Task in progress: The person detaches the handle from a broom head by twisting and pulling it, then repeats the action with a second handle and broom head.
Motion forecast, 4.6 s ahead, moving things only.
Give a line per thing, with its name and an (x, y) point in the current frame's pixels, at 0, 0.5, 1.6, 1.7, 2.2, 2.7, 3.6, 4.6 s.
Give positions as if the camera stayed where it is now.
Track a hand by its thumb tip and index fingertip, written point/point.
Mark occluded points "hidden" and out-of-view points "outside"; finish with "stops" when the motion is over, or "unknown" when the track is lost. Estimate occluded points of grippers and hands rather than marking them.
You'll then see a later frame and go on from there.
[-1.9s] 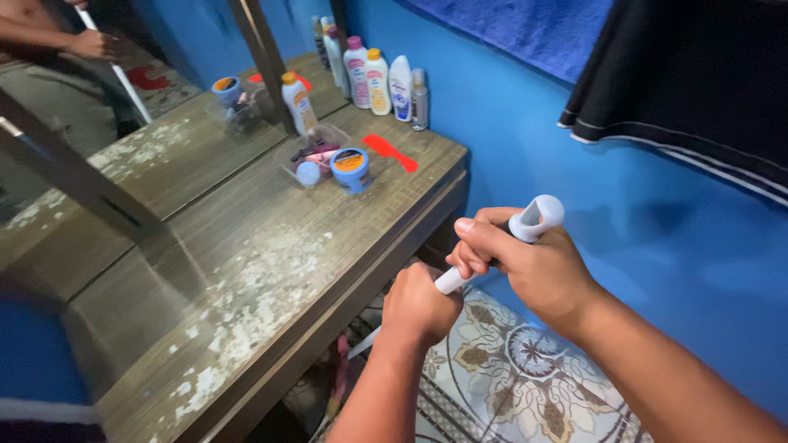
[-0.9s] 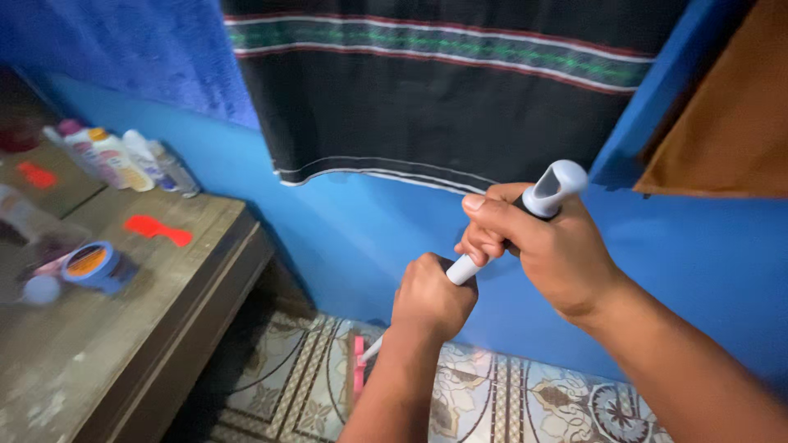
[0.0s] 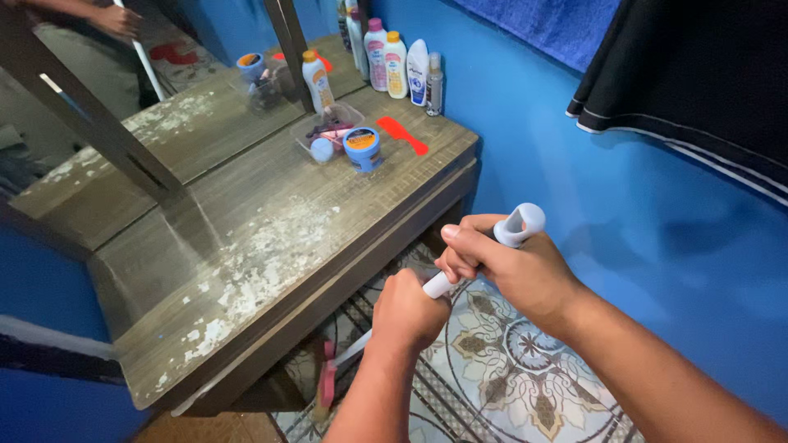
broom with white handle and pink head: (436, 285) (620, 317) (564, 334) (520, 339) (512, 338) (714, 334) (529, 309) (665, 319)
left hand: (443, 291)/(441, 288) (600, 324)/(591, 327) (552, 332)/(538, 328) (514, 335)/(494, 338) (510, 333)/(499, 339) (692, 333)/(678, 333) (525, 309)/(517, 308) (641, 316)/(620, 318)
right hand: (448, 226)/(468, 266) (689, 261)/(708, 311) (634, 273)/(655, 333) (569, 278)/(589, 334) (543, 280)/(564, 325) outside (584, 246)/(595, 297) (762, 254)/outside

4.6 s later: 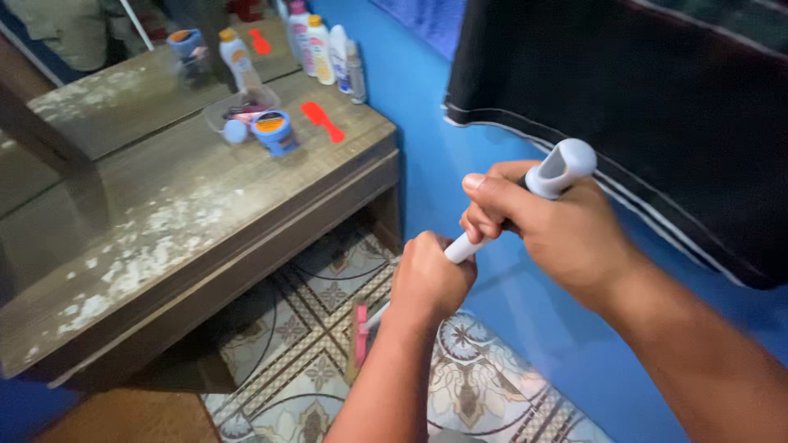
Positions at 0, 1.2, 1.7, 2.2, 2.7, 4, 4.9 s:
broom with white handle and pink head: (458, 250) (335, 376) (407, 346) (529, 286) (476, 252) (453, 258) (372, 322)
left hand: (467, 257)/(459, 261) (352, 365)/(348, 363) (418, 336)/(410, 340) (532, 282)/(522, 288) (482, 255)/(462, 258) (462, 261)/(455, 269) (392, 312)/(390, 309)
right hand: (474, 182)/(497, 230) (329, 326)/(360, 371) (408, 291)/(444, 335) (561, 221)/(589, 278) (504, 164)/(517, 211) (457, 187)/(482, 232) (367, 247)/(403, 291)

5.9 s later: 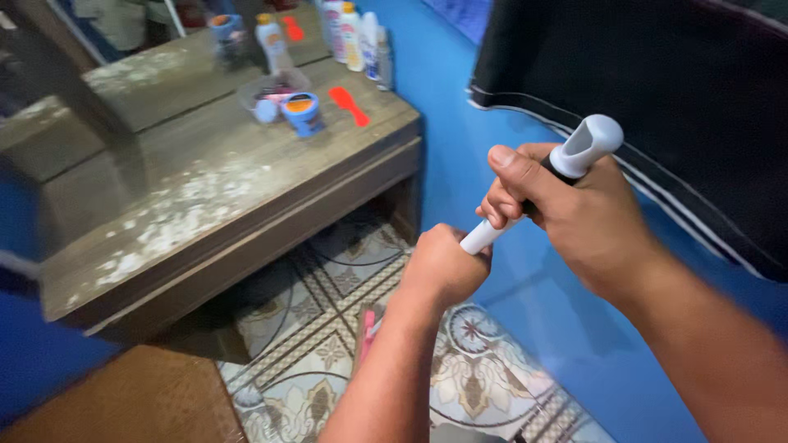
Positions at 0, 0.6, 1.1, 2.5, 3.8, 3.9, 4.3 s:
broom with white handle and pink head: (475, 240) (440, 226) (335, 278) (477, 237) (386, 302) (425, 285) (538, 238)
left hand: (486, 247)/(475, 252) (455, 236)/(445, 241) (360, 280)/(350, 281) (483, 242)/(473, 245) (398, 297)/(394, 294) (432, 283)/(427, 283) (535, 244)/(518, 250)
right hand: (499, 154)/(509, 200) (454, 128)/(484, 187) (325, 193)/(358, 239) (503, 130)/(530, 184) (374, 219)/(406, 261) (425, 192)/(450, 239) (576, 136)/(599, 188)

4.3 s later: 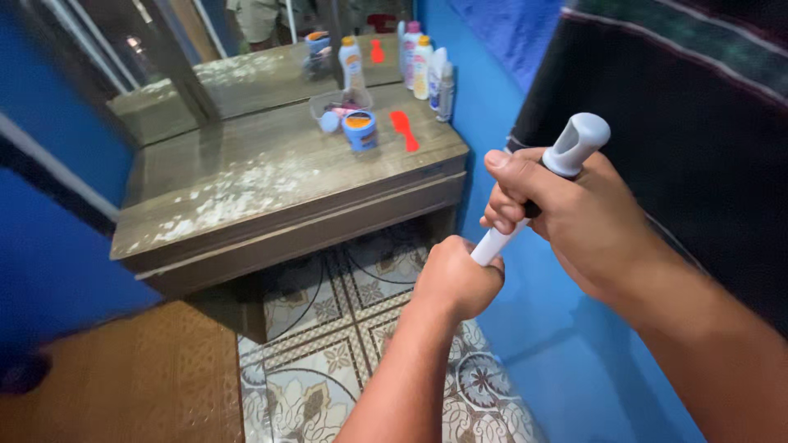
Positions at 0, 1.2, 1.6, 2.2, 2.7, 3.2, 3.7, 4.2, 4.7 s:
broom with white handle and pink head: (485, 250) (293, 273) (375, 251) (574, 251) (547, 240) (398, 200) (395, 200) (514, 244) (522, 251)
left hand: (497, 262)/(486, 267) (318, 281)/(320, 281) (393, 265)/(389, 268) (575, 262)/(562, 269) (548, 253)/(539, 259) (414, 220)/(413, 221) (411, 221)/(409, 225) (529, 269)/(518, 268) (532, 269)/(520, 268)
right hand: (496, 159)/(512, 204) (274, 198)/(296, 238) (371, 176)/(382, 211) (624, 167)/(630, 218) (594, 151)/(596, 207) (407, 122)/(407, 161) (399, 133)/(399, 168) (541, 163)/(534, 206) (568, 169)/(564, 222)

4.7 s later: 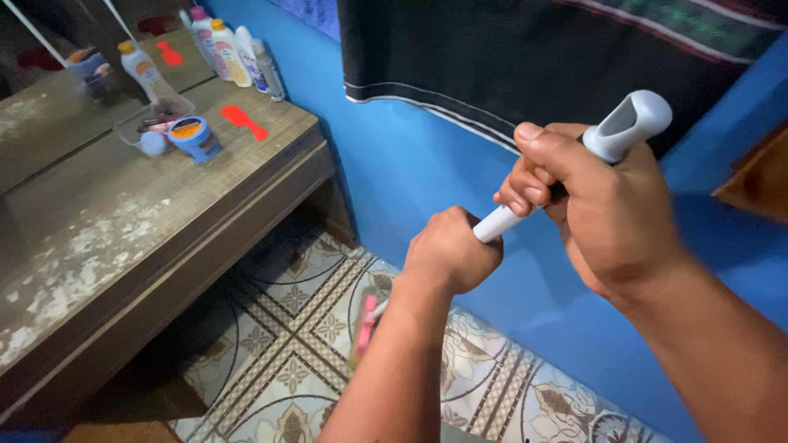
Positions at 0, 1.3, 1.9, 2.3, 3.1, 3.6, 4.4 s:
broom with white handle and pink head: (489, 228) (287, 183) (431, 206) (519, 224) (329, 162) (365, 177) (669, 291)
left hand: (494, 238)/(478, 239) (315, 203)/(314, 205) (442, 223)/(433, 224) (520, 246)/(505, 245) (349, 188)/(345, 189) (382, 204)/(381, 202) (659, 313)/(642, 307)
right hand: (528, 130)/(547, 190) (265, 104)/(279, 134) (449, 118)/(468, 162) (574, 128)/(587, 183) (328, 75)/(334, 113) (372, 100)/(376, 137) outside

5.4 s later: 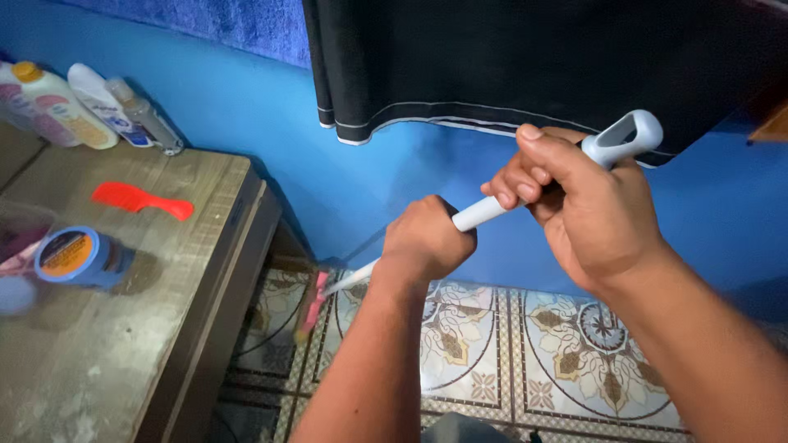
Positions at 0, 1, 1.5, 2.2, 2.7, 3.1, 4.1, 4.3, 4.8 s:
broom with white handle and pink head: (469, 218) outside outside (608, 230) (610, 249) (716, 281) (703, 213) (653, 200) (656, 226)
left hand: (465, 230)/(456, 231) (764, 278)/(730, 274) outside/(767, 288) (587, 251)/(563, 245) (589, 272)/(574, 266) (687, 301)/(673, 299) (705, 244)/(662, 245) (644, 223)/(618, 221) (632, 248)/(620, 251)
right hand: (532, 129)/(551, 182) outside outside (733, 131)/(740, 189) (719, 173)/(726, 221) outside outside outside outside

